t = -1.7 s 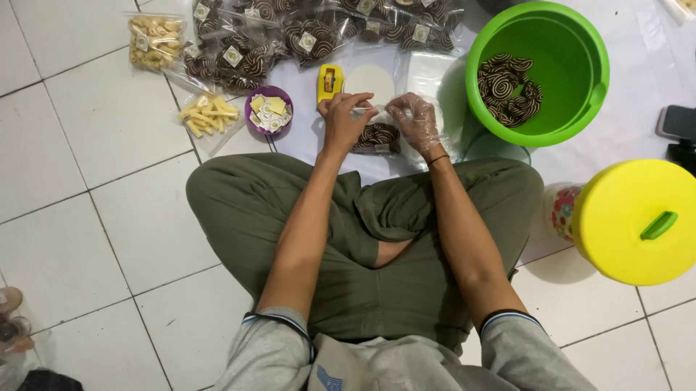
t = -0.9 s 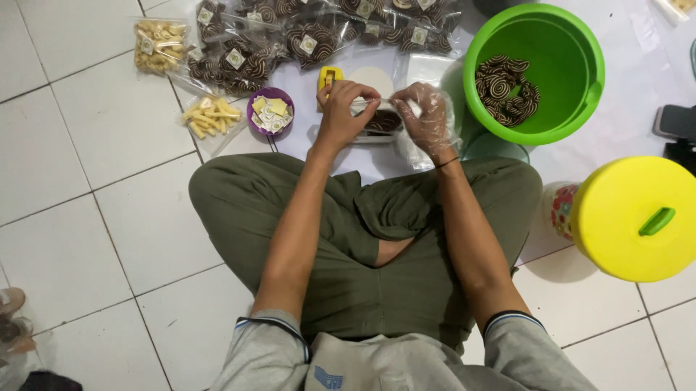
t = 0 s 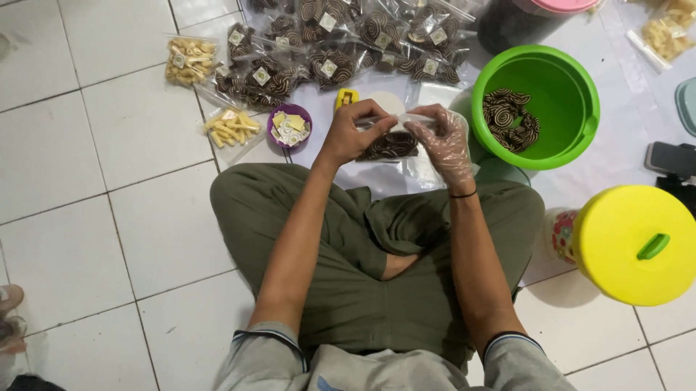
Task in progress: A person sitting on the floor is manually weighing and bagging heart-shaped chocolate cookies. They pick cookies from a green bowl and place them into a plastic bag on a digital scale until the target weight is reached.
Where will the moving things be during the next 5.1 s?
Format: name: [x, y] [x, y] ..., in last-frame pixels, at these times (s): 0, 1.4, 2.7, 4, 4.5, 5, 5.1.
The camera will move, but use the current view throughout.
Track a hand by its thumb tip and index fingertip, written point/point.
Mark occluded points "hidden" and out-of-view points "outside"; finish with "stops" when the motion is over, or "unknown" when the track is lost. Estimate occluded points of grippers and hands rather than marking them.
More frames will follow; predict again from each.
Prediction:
clear bag filled with chocolate swirl cookies: [388, 141] [415, 77] [429, 61] stops
clear plastic bag: hidden hidden [424, 161] [422, 163] [428, 161] [397, 111] [398, 110]
left hand: [396, 122]/[392, 122] [368, 103]/[360, 94] [416, 160]/[422, 159] [430, 161]/[429, 161] [429, 139]/[430, 134] [385, 114]/[389, 111] [386, 114]/[392, 116]
right hand: [406, 125]/[410, 116] [433, 87]/[442, 89] [428, 175]/[420, 143] [443, 151]/[444, 155] [452, 137]/[446, 142] [457, 118]/[427, 105] [436, 121]/[431, 115]

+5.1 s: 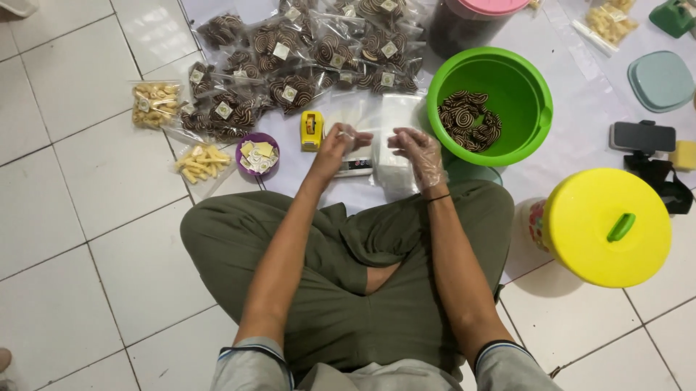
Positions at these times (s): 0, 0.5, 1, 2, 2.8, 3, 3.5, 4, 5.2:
clear plastic bag: [364, 127] [371, 136] [375, 140] [385, 148] [374, 154] [381, 157] [379, 173] [378, 172] [402, 158]
left hand: [354, 132]/[360, 133] [336, 122]/[342, 121] [344, 132]/[347, 125] [353, 133]/[342, 116] [356, 136]/[357, 135] [357, 160]/[360, 152] [388, 162]/[375, 160] [369, 148]/[368, 142] [393, 133]/[393, 134]
right hand: [402, 134]/[398, 128] [409, 129]/[410, 113] [420, 127]/[411, 131] [419, 124]/[415, 128] [388, 145]/[393, 142] [404, 129]/[405, 131] [381, 141]/[383, 140] [383, 148]/[394, 132] [471, 137]/[470, 118]

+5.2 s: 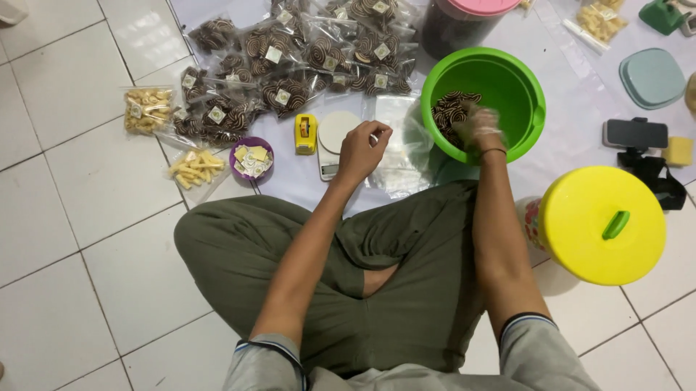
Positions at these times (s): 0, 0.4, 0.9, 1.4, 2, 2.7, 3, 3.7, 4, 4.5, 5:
handful of chocolate swirl cookies: hidden [459, 122] [418, 120] [406, 135] hidden hidden hidden hidden hidden hidden hidden
handful of chocolate swirl cookies: hidden hidden hidden hidden hidden hidden hidden hidden [454, 125] [461, 112] [405, 122]
left hand: [389, 133]/[389, 134] [381, 132]/[394, 132] [402, 138]/[407, 120] [402, 139]/[406, 102] [386, 129]/[400, 118] [384, 139]/[400, 133] [397, 147]/[405, 129] [402, 140]/[408, 119] [398, 144]/[404, 114] [400, 143]/[402, 118] [402, 149]/[403, 123]
right hand: [467, 135]/[465, 115] [452, 132]/[449, 120] [420, 127]/[419, 114] [405, 129]/[409, 121] [413, 159]/[417, 154] [406, 175]/[408, 181] [438, 142]/[449, 124] [449, 140]/[454, 134] [448, 132]/[456, 125] [453, 113]/[459, 110] [399, 117]/[405, 116]

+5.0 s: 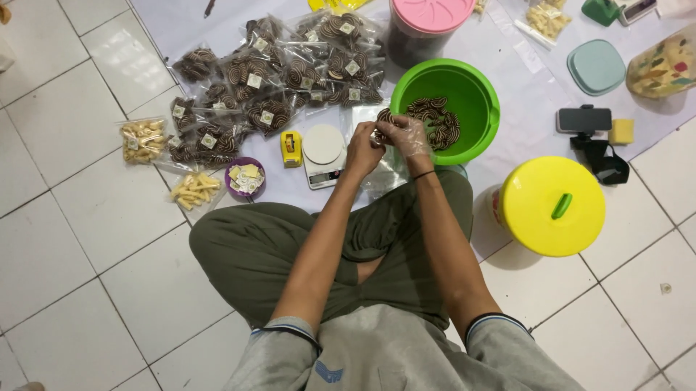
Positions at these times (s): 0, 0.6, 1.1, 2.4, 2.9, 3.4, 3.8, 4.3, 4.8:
handful of chocolate swirl cookies: hidden hidden hidden [413, 118] [382, 130] [379, 140] hidden hidden hidden
right hand: [376, 123]/[382, 121] [384, 140]/[383, 123] [423, 135]/[427, 123] [408, 112]/[412, 105] [377, 133]/[386, 121] [388, 131]/[384, 122] [416, 137]/[414, 118] [421, 133]/[422, 124] [428, 145]/[429, 141]

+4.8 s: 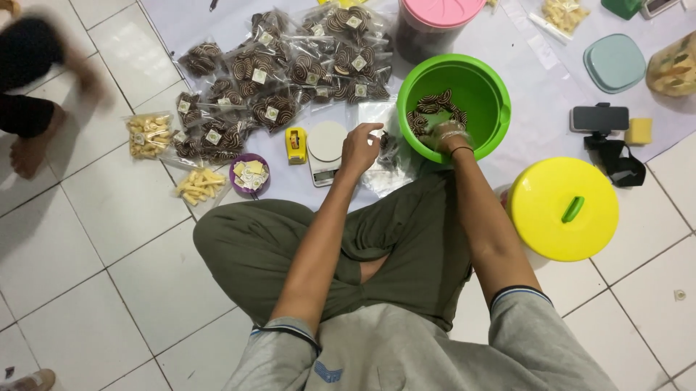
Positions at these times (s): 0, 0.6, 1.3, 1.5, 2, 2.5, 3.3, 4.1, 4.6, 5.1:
clear plastic bag: [387, 154] [386, 153] [389, 153] [389, 152] [389, 152] [387, 147] [388, 149] [382, 152] [391, 144] [347, 144]
handful of chocolate swirl cookies: hidden [443, 128] [389, 126] [384, 130] hidden hidden hidden hidden hidden hidden
left hand: [375, 139]/[381, 124] [375, 141]/[381, 124] [383, 140]/[382, 121] [383, 140]/[382, 121] [385, 136]/[388, 120] [380, 137]/[386, 120] [380, 137]/[385, 120] [369, 133]/[369, 112] [346, 131]/[338, 123] [327, 129]/[329, 132]
right hand: [434, 142]/[434, 138] [447, 132]/[445, 126] [382, 122]/[387, 114] [387, 131]/[383, 115] [436, 124]/[430, 109] [408, 131]/[415, 115] [421, 114]/[428, 107] [393, 152]/[383, 137] [392, 117]/[389, 120] [363, 164]/[361, 139]

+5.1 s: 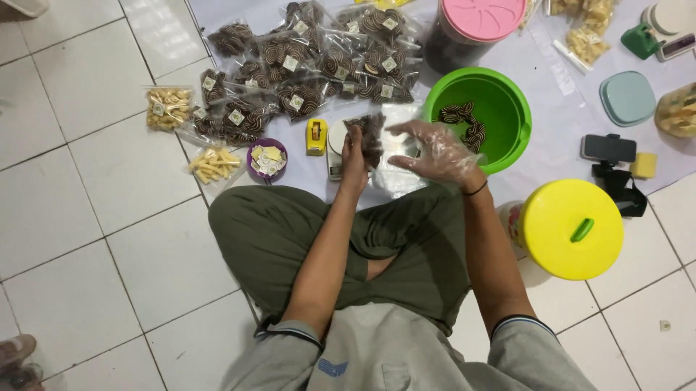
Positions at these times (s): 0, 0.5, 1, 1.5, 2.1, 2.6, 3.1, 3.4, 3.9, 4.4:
clear plastic bag: [370, 138] [393, 143] [352, 137] [352, 137] [352, 137] [367, 134] [403, 156] stops
left hand: [355, 120]/[351, 125] [304, 125]/[306, 121] [298, 135]/[299, 130] [299, 134]/[301, 130] [312, 134]/[311, 129] [369, 103]/[367, 93] [394, 134]/[407, 130] [396, 136]/[409, 130] [400, 135]/[411, 128] [400, 141]/[405, 124]
right hand: [394, 156]/[393, 132] [390, 123]/[392, 123] [380, 135]/[385, 129] [394, 129]/[402, 119] [384, 137]/[401, 128] [380, 124]/[376, 122] [422, 151]/[422, 146] [442, 130]/[442, 118] [447, 141]/[444, 135] [454, 130]/[456, 120]

